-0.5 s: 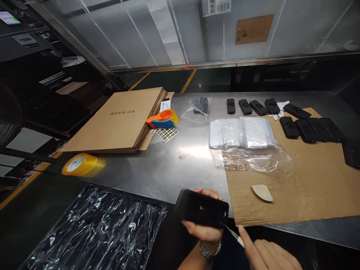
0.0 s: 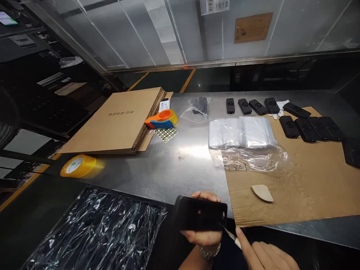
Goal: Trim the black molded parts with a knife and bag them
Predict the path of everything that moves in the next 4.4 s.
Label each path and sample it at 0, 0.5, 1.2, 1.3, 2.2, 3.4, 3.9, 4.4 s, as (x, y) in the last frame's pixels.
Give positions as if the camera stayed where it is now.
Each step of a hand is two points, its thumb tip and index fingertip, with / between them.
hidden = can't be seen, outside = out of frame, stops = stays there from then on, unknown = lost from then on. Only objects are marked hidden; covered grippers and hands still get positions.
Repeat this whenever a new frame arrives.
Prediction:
black molded plastic shell: (201, 214) (202, 204) (210, 205) (209, 207) (212, 205) (226, 204) (241, 212) (248, 239)
white-handled craft knife: hidden (249, 231) (251, 236) (250, 236) (251, 231) (259, 230) (246, 239) (260, 214)
left hand: (182, 229)/(199, 195) (185, 209)/(202, 189) (192, 197)/(213, 188) (191, 197)/(212, 189) (197, 193)/(219, 187) (215, 186)/(235, 192) (231, 194)/(247, 207) (240, 208)/(264, 247)

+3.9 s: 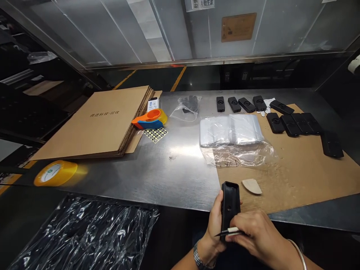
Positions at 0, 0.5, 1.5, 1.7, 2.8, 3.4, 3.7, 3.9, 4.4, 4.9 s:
black molded plastic shell: (231, 206) (239, 231) (236, 226) (237, 226) (235, 219) (237, 220) (236, 219) (236, 218) (237, 219) (239, 217)
white-handled craft knife: (233, 230) (247, 206) (251, 207) (251, 194) (258, 215) (248, 217) (248, 215) (248, 209) (246, 212) (251, 203)
left hand: (221, 189)/(237, 200) (230, 203)/(251, 237) (221, 203)/(244, 221) (223, 203)/(247, 230) (228, 221)/(232, 198) (234, 215)/(228, 206) (234, 215)/(227, 207) (235, 215)/(228, 207) (236, 216)/(228, 208) (235, 212)/(229, 206)
right hand: (227, 235)/(238, 241) (236, 212)/(233, 192) (237, 210)/(239, 204) (238, 193)/(239, 196) (260, 222)/(247, 206) (252, 224)/(243, 209) (253, 223)/(243, 208) (252, 216)/(243, 203) (249, 219)/(240, 203) (252, 211)/(244, 198)

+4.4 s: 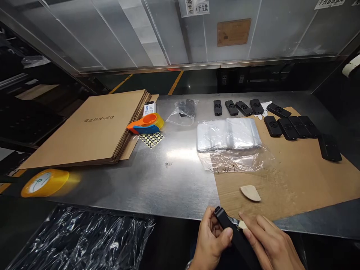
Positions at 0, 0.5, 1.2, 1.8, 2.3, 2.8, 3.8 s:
black molded plastic shell: (235, 235) (236, 233) (239, 214) (237, 206) (236, 200) stops
white-handled craft knife: (244, 227) (249, 215) (278, 188) (296, 194) stops
clear plastic bag: hidden hidden hidden hidden hidden (239, 160) (249, 180)
left hand: (234, 230)/(225, 219) (233, 226)/(226, 218) (226, 203)/(228, 201) unknown
right hand: (248, 232)/(238, 214) (251, 222)/(243, 207) (274, 189)/(273, 186) (244, 162)/(242, 163) (246, 161)/(242, 162) (246, 156)/(244, 160) (247, 164)/(251, 168)

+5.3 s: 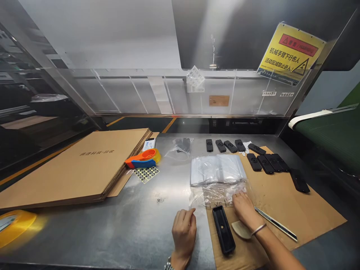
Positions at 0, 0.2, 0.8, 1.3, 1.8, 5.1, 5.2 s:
black molded plastic shell: (223, 229) (223, 229) (221, 232) (222, 249) (211, 239) hidden hidden
clear plastic bag: (199, 210) (199, 211) (200, 218) (212, 226) (204, 234) hidden hidden
black molded plastic shell: hidden hidden hidden hidden hidden (238, 214) (226, 218)
left hand: (192, 215)/(196, 211) (197, 222)/(202, 219) (199, 226)/(201, 217) (209, 235)/(213, 226) (217, 261)/(222, 245) (236, 209)/(231, 199) (233, 214)/(228, 204)
right hand: (238, 202)/(233, 202) (241, 214)/(236, 219) (232, 231)/(232, 237) (229, 243)/(229, 252) (225, 239)/(220, 235) (248, 226)/(241, 203) (244, 229)/(236, 212)

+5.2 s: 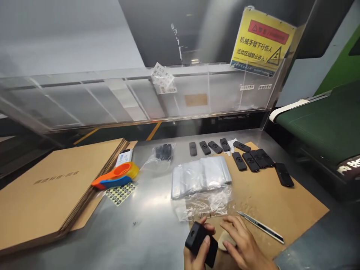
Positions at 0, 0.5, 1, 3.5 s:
white-handled craft knife: (261, 227) (261, 227) (261, 227) outside
black molded plastic shell: (201, 243) outside outside (181, 260)
beige wedge-shaped pad: (225, 241) outside outside (231, 248)
left hand: (209, 237)/(206, 221) outside/(208, 257) outside/(202, 252) (161, 251)/(172, 227)
right hand: (225, 249)/(217, 228) outside/(210, 259) outside/(194, 268) outside

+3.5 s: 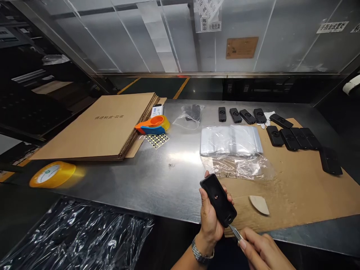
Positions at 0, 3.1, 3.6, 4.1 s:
white-handled craft knife: (240, 238) hidden hidden (244, 227)

